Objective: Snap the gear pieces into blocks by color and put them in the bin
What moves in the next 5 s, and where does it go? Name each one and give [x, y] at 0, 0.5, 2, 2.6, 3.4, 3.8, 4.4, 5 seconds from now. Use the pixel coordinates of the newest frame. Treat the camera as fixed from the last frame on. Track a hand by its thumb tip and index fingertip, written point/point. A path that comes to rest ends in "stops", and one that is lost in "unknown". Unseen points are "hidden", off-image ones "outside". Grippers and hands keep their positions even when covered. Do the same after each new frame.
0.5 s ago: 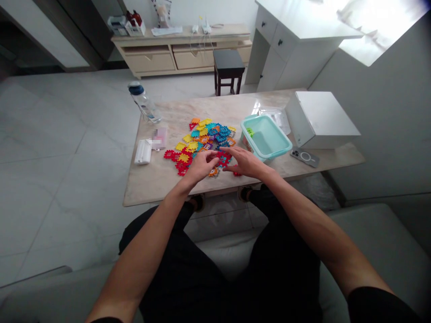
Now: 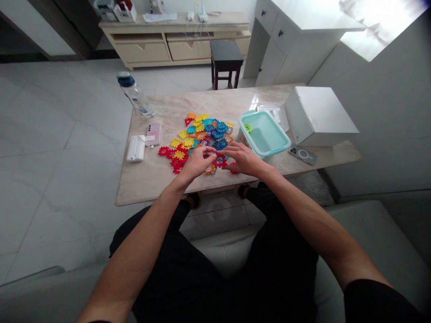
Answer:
stack of red gear pieces: [234, 170] [234, 170] [235, 168] [234, 167] [224, 150] [222, 153] [222, 152] [223, 156]
red gear piece: [221, 161] [234, 162] hidden hidden hidden hidden hidden hidden
left hand: [217, 157]/[217, 154] [217, 156]/[217, 155] [215, 156]/[215, 155] [214, 155]/[214, 154] [230, 164]/[227, 139] [229, 163]/[228, 145] [230, 163]/[228, 144] [230, 166]/[230, 148]
right hand: [222, 166]/[214, 155] [237, 167]/[237, 161] [235, 174]/[235, 166] [235, 172]/[234, 168] [223, 150]/[219, 149] [222, 152]/[217, 152] [225, 154]/[219, 152] [222, 158]/[216, 156]

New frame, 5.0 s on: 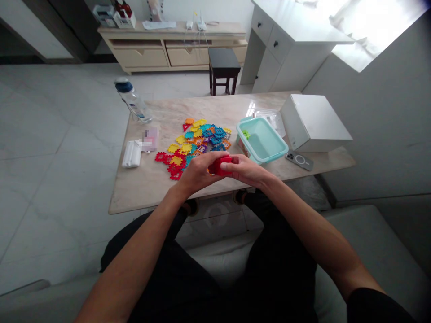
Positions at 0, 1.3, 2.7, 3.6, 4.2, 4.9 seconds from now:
left hand: [228, 173]/[228, 156] [230, 178]/[230, 157] [230, 176]/[230, 155] [230, 177]/[233, 161] [229, 178]/[234, 163] [228, 175]/[228, 159]
right hand: [220, 166]/[214, 163] [220, 169]/[213, 168] [218, 169]/[215, 171] [221, 166]/[216, 169] [220, 171]/[217, 171] [217, 176]/[214, 174]

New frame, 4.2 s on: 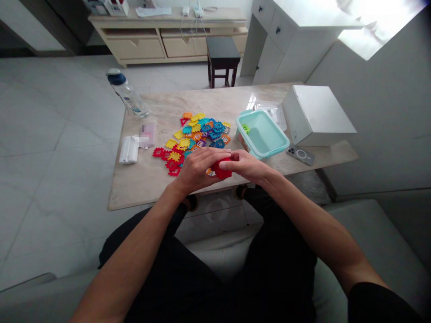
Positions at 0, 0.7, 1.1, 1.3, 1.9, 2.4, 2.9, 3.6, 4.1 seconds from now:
stack of red gear pieces: [222, 168] [218, 164] [217, 164] [217, 165] [219, 166] [219, 165] [219, 160] [232, 169] [233, 168]
left hand: [228, 174]/[232, 158] [227, 171]/[226, 154] [226, 171]/[226, 154] [227, 171]/[227, 155] [226, 170]/[228, 155] [226, 170]/[228, 155] [215, 171]/[218, 137] [203, 162]/[208, 146] [202, 161]/[206, 146]
right hand: [218, 167]/[215, 167] [215, 172]/[212, 170] [214, 173]/[214, 171] [215, 170]/[215, 171] [215, 170]/[214, 169] [215, 169]/[215, 170] [216, 165]/[214, 163] [235, 173]/[237, 168] [233, 174]/[236, 167]

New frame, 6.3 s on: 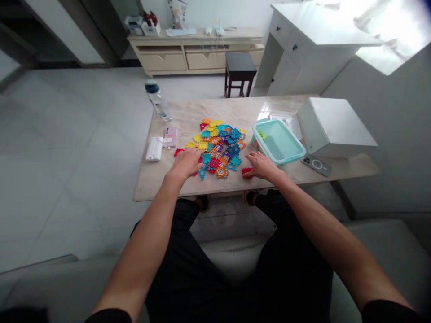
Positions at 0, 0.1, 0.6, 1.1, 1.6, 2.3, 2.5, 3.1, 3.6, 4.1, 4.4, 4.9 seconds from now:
red gear piece: hidden hidden hidden hidden [232, 159] [233, 160] [236, 162] [251, 166] [250, 168] [248, 170] hidden hidden
left hand: [202, 163]/[203, 158] [199, 168]/[198, 164] [197, 178]/[193, 166] [201, 165]/[200, 159] [229, 161]/[230, 154] [234, 156]/[230, 152] [236, 157]/[229, 152] [231, 150]/[228, 149] [229, 145]/[228, 146] [228, 145]/[228, 145] stops
right hand: [244, 176]/[246, 162] [244, 174]/[243, 160] [245, 172]/[243, 162] [244, 170]/[244, 163] [233, 168]/[227, 150] [235, 167]/[238, 153] [237, 171]/[232, 151] [249, 170]/[243, 160] [250, 176]/[247, 168] stops

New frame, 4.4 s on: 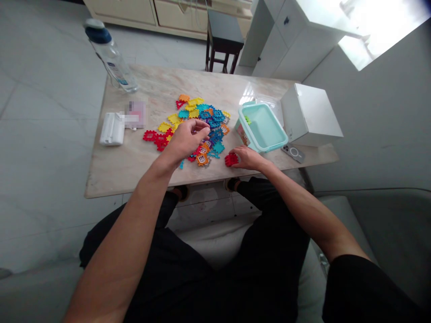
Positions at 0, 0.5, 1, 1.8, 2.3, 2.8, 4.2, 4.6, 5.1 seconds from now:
red gear piece: [162, 144] hidden hidden hidden hidden [211, 141] [228, 149] [233, 150] [224, 154]
left hand: [210, 130]/[210, 129] [207, 128]/[207, 128] [201, 125]/[200, 124] [165, 154]/[163, 148] [170, 146]/[171, 142] [211, 135]/[207, 132] [210, 139]/[204, 134] [209, 139]/[206, 137] [225, 145]/[218, 148]
right hand: [231, 166]/[230, 156] [232, 166]/[230, 157] [233, 168]/[228, 152] [230, 170]/[226, 159] [229, 165]/[227, 158] [216, 156]/[215, 130] [230, 155]/[222, 146] [234, 155]/[228, 147] [224, 152]/[214, 146]

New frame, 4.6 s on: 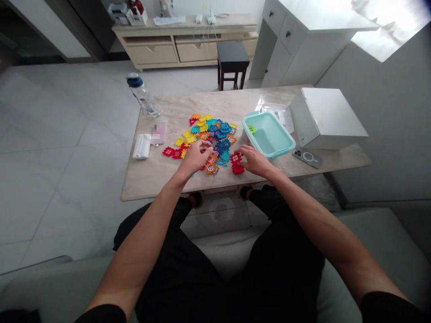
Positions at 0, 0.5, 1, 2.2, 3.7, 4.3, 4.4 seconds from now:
red gear piece: [236, 158] [226, 161] [225, 156] [239, 165] stops
left hand: [214, 149]/[212, 147] [226, 154]/[221, 156] [222, 154]/[217, 151] [201, 138]/[201, 137] [202, 141]/[203, 140] stops
right hand: [240, 162]/[233, 155] [228, 160]/[219, 154] [221, 162]/[220, 149] [238, 170]/[240, 165] [237, 169]/[238, 162] stops

